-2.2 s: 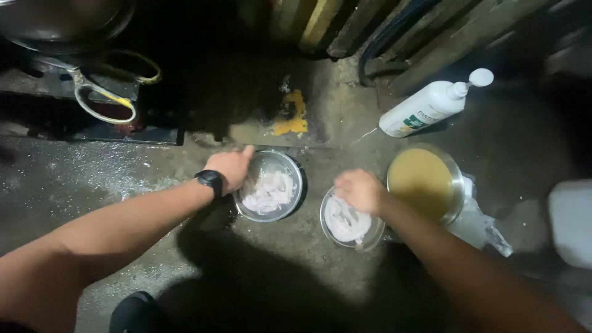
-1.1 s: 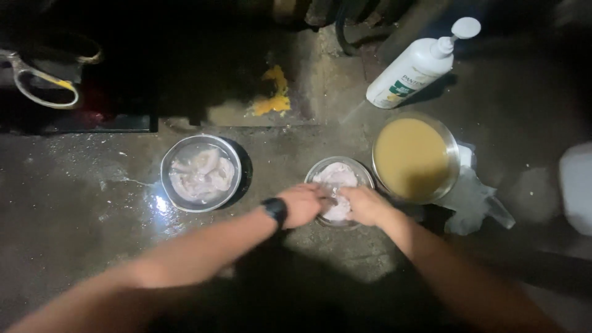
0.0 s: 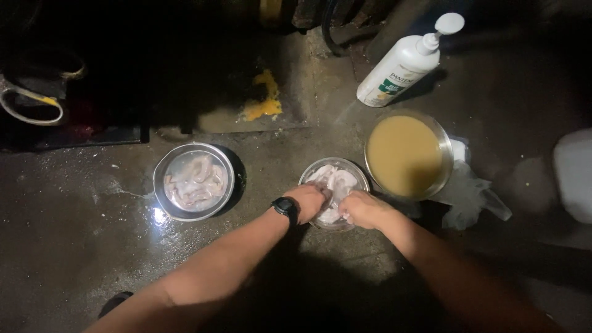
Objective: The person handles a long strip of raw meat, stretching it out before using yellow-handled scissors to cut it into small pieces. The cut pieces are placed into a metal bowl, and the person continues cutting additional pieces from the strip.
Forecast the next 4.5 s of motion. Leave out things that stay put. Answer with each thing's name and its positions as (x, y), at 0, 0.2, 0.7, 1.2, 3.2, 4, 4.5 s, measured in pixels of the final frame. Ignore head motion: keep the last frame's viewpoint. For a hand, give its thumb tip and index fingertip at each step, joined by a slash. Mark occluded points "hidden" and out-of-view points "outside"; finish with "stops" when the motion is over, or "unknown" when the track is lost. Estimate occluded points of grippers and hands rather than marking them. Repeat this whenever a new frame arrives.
long strip of raw meat: (335, 190) (333, 196) (329, 188) (331, 198) outside (552, 35) outside
left hand: (322, 201)/(319, 203) (329, 212)/(330, 196) (321, 212)/(318, 214) (325, 196)/(330, 188) (418, 177)/(404, 199) (356, 183)/(348, 189) (377, 177)/(374, 199)
right hand: (338, 213)/(341, 211) (345, 205)/(336, 194) (329, 230)/(328, 223) (336, 193)/(335, 198) unknown

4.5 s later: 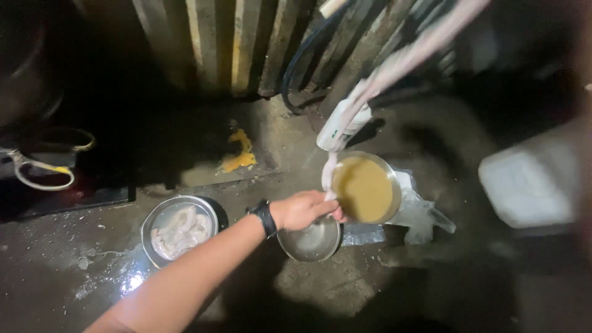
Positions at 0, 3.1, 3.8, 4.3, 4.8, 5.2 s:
long strip of raw meat: (379, 81) (274, 61) (258, 77) (303, 196) (306, 230) (306, 229)
left hand: (339, 201)/(340, 219) (244, 135)/(241, 136) (235, 145)/(234, 147) (285, 204)/(290, 205) (278, 217)/(280, 211) (228, 226)/(228, 224)

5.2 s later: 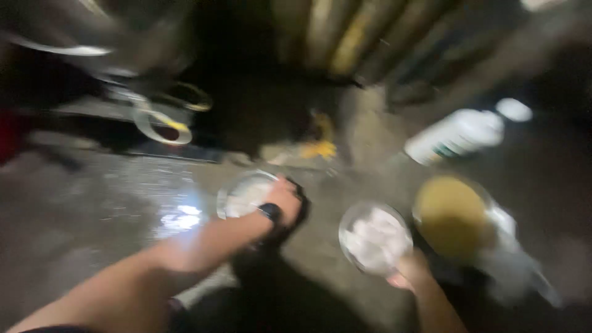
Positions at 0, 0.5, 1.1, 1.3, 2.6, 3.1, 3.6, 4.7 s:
long strip of raw meat: (376, 240) (351, 209) (366, 209) (352, 230) (402, 248) (386, 239) (405, 235) (398, 248)
yellow-handled scissors: (150, 117) (150, 117) (195, 132) (361, 200) (476, 276) (382, 234) (416, 231) (353, 265)
small metal bowl: (375, 239) (353, 223) stops
metal bowl of raw meat in water: (253, 203) (243, 202) (238, 208) stops
left hand: (292, 209)/(291, 206) (287, 217)/(294, 200) (353, 217)/(357, 216) (356, 216)/(356, 216) (341, 244)/(343, 245) (368, 235)/(376, 219) (387, 235)/(385, 229) (361, 230)/(353, 234)
right hand: (386, 254)/(397, 253) (277, 150)/(270, 145) (223, 132)/(213, 111) (366, 229)/(375, 223) (464, 279)/(473, 265) (364, 238)/(384, 228) (392, 216)/(415, 223) (349, 256)/(344, 263)

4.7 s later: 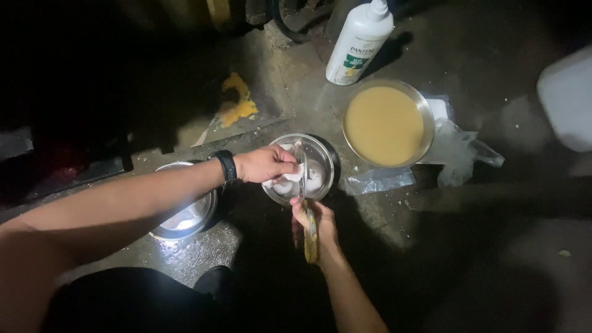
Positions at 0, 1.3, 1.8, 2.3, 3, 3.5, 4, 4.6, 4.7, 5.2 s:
long strip of raw meat: (293, 175) (300, 177) (300, 171) (291, 178) (289, 180) (299, 176) (290, 176) (286, 183) (288, 181) (312, 173)
yellow-handled scissors: (307, 208) (342, 180) (301, 218) (303, 217) (325, 183) (328, 201) (300, 212) (304, 206) (313, 208) (359, 176)
left hand: (297, 172)/(290, 179) (305, 169)/(304, 177) (299, 167)/(291, 176) (292, 177)/(289, 182) (309, 172)/(311, 171) (299, 168)/(296, 174) (292, 172)/(292, 176) (294, 182)/(297, 179) (298, 184)/(300, 176) (308, 180)/(300, 182)
right hand: (291, 202)/(292, 210) (310, 168)/(335, 167) (291, 203)/(287, 201) (286, 211)/(289, 217) (294, 177)/(320, 171) (312, 185)/(319, 184) (283, 205)/(288, 214) (288, 198)/(293, 200) (292, 189)/(302, 191) (324, 170)/(349, 165)

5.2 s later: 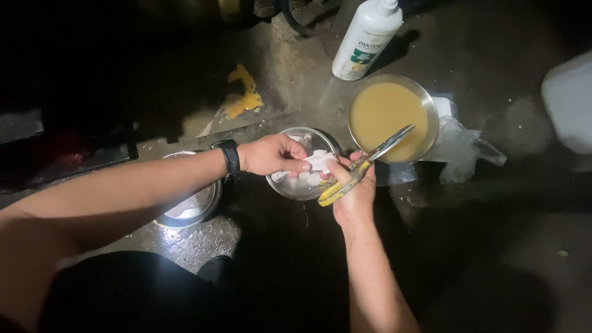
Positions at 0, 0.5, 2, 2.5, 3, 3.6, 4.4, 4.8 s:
long strip of raw meat: (314, 164) (308, 151) (312, 166) (305, 161) (290, 171) (291, 177) (299, 162) (292, 168)
yellow-handled scissors: (361, 167) (311, 213) (344, 178) (301, 210) (302, 209) (326, 181) (300, 216) (301, 204)
left hand: (310, 170)/(303, 172) (305, 150)/(292, 161) (313, 165)/(312, 168) (306, 157)/(294, 166) (295, 168)/(291, 173) (308, 170)/(308, 169) (303, 155)/(304, 162) (297, 165)/(294, 172)
right hand: (327, 161)/(351, 156) (306, 199)/(298, 194) (308, 166)/(337, 166) (288, 199)/(286, 192) (283, 203)/(288, 212) (289, 173)/(313, 168) (291, 199)/(287, 199) (288, 193)/(288, 207)

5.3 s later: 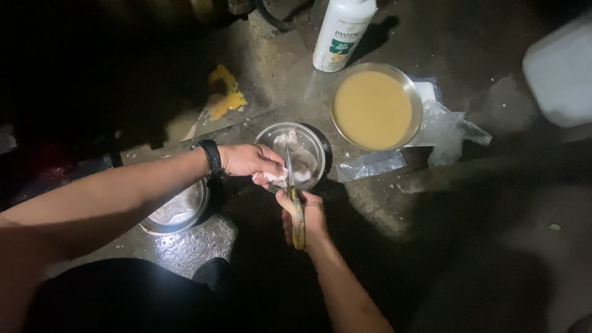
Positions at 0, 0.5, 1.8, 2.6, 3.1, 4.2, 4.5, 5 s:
long strip of raw meat: (276, 175) (296, 164) (275, 175) (287, 162) (280, 167) (284, 162) (281, 165) (276, 173)
yellow-handled scissors: (292, 196) (334, 166) (296, 198) (310, 196) (293, 204) (313, 190) (295, 194) (298, 203)
left hand: (283, 175)/(282, 179) (293, 159)/(296, 159) (283, 174)/(285, 176) (290, 156)/(289, 162) (282, 165)/(279, 169) (292, 156)/(291, 161) (289, 160)/(288, 166) (287, 169)/(288, 168)
right hand: (276, 191)/(283, 206) (295, 158)/(322, 154) (277, 192)/(285, 203) (295, 178)/(298, 181) (274, 196)/(281, 209) (300, 171)/(301, 182) (278, 187)/(279, 197) (275, 192)/(287, 188)

